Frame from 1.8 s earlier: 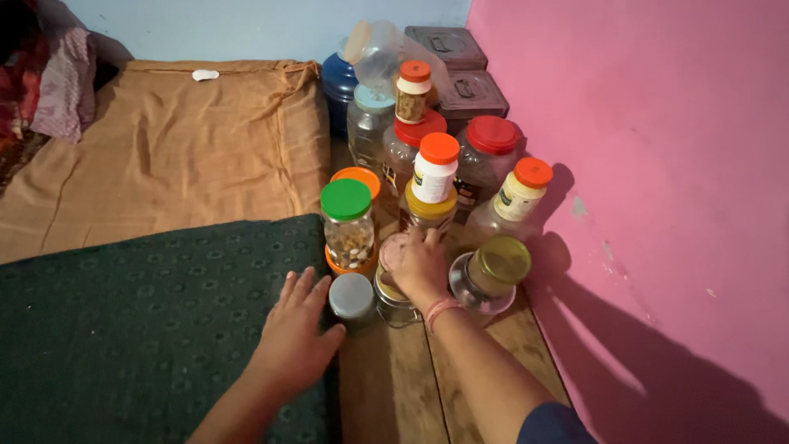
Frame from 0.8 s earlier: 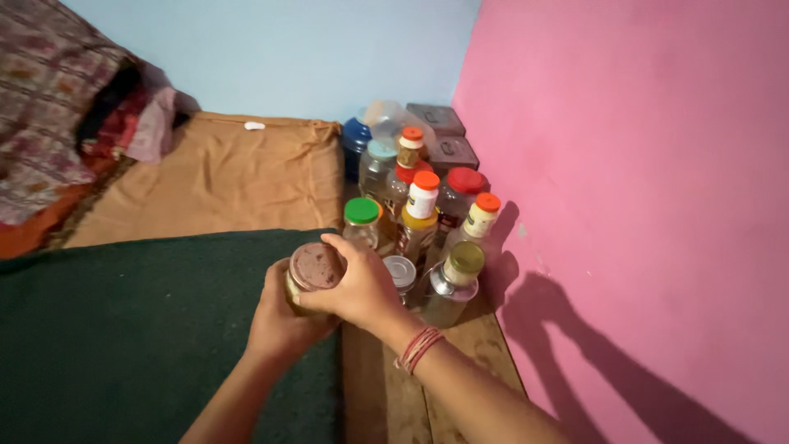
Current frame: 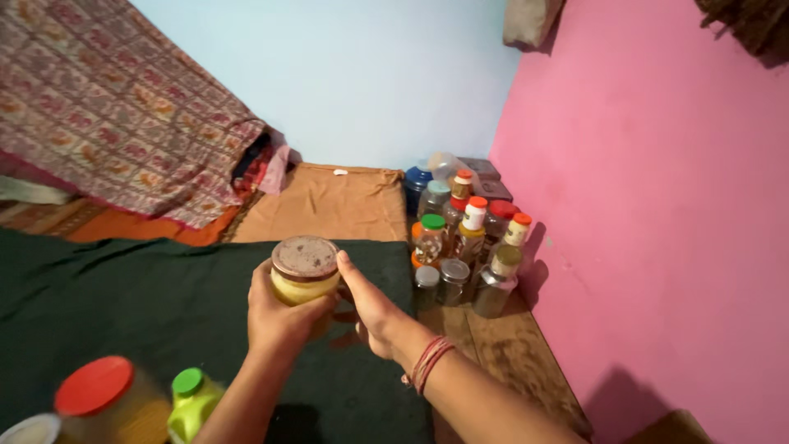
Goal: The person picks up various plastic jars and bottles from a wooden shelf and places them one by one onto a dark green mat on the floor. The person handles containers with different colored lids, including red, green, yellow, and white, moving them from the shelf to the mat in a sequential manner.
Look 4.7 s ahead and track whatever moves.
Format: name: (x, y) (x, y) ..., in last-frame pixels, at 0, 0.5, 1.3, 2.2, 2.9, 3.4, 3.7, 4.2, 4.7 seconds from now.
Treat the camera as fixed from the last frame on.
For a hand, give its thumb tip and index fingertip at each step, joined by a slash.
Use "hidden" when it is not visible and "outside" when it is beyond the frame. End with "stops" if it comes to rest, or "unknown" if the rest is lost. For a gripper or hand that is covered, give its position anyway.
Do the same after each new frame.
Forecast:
small jar with copper lid: (304, 279) (258, 319) (59, 409) outside outside outside outside outside outside
left hand: (332, 295)/(286, 257) (263, 368)/(218, 304) outside outside outside outside outside outside outside
right hand: (344, 256)/(319, 271) (290, 287)/(260, 308) outside/(6, 412) outside outside outside outside outside outside

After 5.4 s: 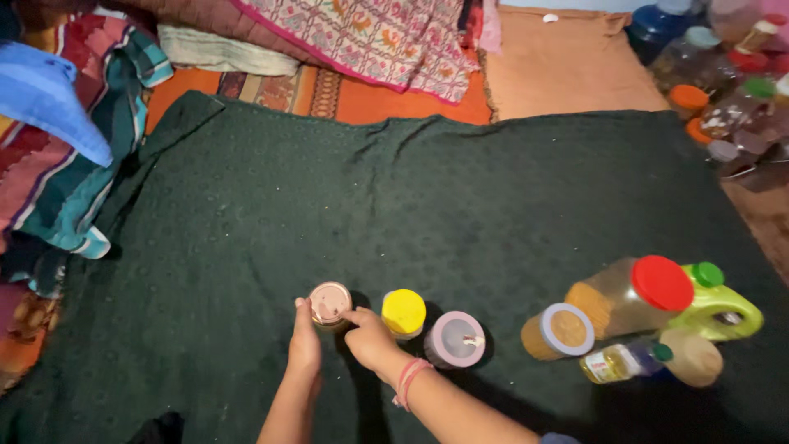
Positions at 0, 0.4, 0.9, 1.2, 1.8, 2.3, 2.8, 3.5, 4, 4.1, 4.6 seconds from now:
left hand: (299, 308)/(313, 307) (375, 326)/(350, 302) (513, 375)/(484, 314) (657, 426)/(635, 351) outside outside outside outside outside outside outside
right hand: (353, 336)/(342, 313) (399, 341)/(389, 313) (568, 392)/(548, 334) (736, 424)/(723, 357) outside outside outside outside outside outside outside

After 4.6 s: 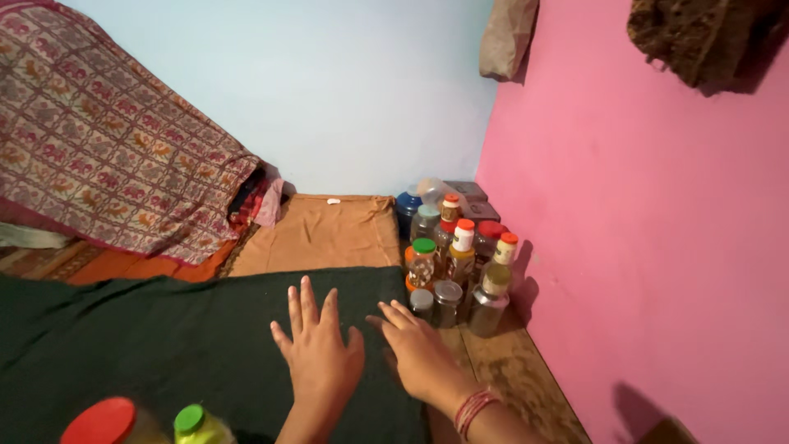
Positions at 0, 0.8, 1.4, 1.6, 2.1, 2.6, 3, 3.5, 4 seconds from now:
empty clear jar with white lid: (422, 305) (422, 305) (422, 305) (416, 312) (416, 321) (440, 303) (441, 286) (397, 294) (269, 317)
left hand: (353, 332)/(331, 289) (421, 304)/(419, 284) (421, 319)/(412, 297) (428, 317)/(409, 293) (428, 324)/(413, 301) (454, 292)/(430, 271) (460, 272)/(422, 246) (380, 292)/(374, 262) (125, 332)/(216, 280)
right hand: (392, 352)/(370, 318) (448, 310)/(435, 290) (446, 325)/(441, 309) (447, 326)/(441, 311) (448, 329)/(441, 315) (445, 313)/(458, 278) (442, 295)/(465, 253) (405, 313)/(402, 260) (221, 390)/(243, 289)

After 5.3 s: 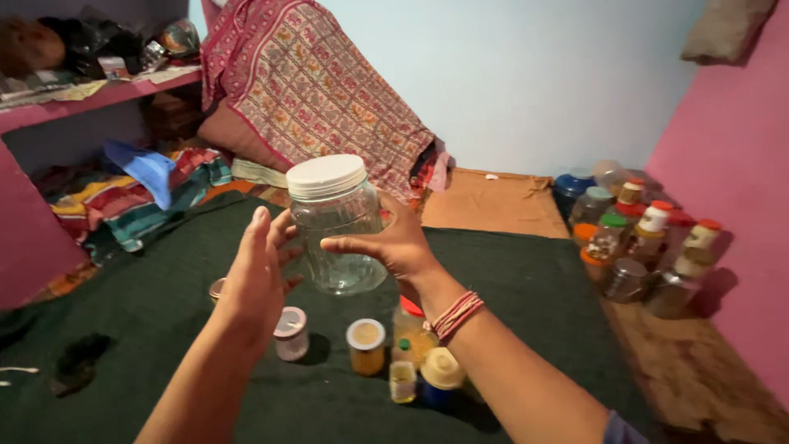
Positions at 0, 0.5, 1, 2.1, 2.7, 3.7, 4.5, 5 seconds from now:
empty clear jar with white lid: (338, 226) (230, 191) (176, 207) (186, 275) (191, 309) stops
left hand: (259, 217)/(296, 211) (174, 175)/(210, 180) (137, 185)/(179, 192) (161, 261)/(179, 272) (170, 295)/(183, 302) (199, 287)/(201, 262) (244, 281)/(241, 239) (316, 296)/(303, 248)
right hand: (326, 248)/(336, 197) (214, 205)/(228, 168) (162, 218)/(184, 186) (171, 286)/(205, 267) (187, 310)/(216, 306) (197, 283)/(205, 264) (271, 276)/(277, 249) (352, 297)/(351, 252)

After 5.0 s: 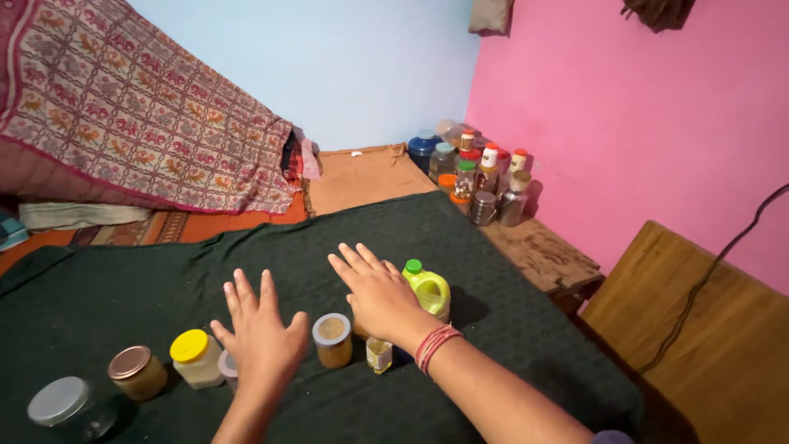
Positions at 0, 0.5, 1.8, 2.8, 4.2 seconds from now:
left hand: (301, 317)/(262, 274) (388, 253)/(356, 218) (520, 176)/(494, 154) (492, 163)/(470, 152) (510, 150)/(490, 143)
right hand: (351, 300)/(333, 257) (426, 243)/(409, 209) (540, 186)/(523, 165) (519, 173)/(503, 156) (512, 156)/(501, 139)

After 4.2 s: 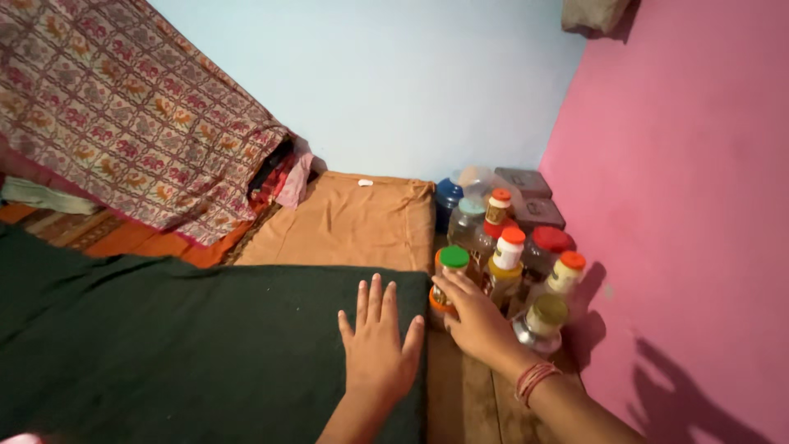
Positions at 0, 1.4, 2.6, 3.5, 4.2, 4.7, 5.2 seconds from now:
clear jar with green lid: (451, 270) (467, 267) (396, 270) outside outside outside outside
left hand: (417, 322)/(387, 286) (471, 274)/(462, 265) (405, 269)/(376, 243) outside/(28, 440) outside unknown
right hand: (447, 319)/(437, 277) (478, 271)/(479, 257) (409, 273)/(414, 234) outside/(113, 398) outside unknown

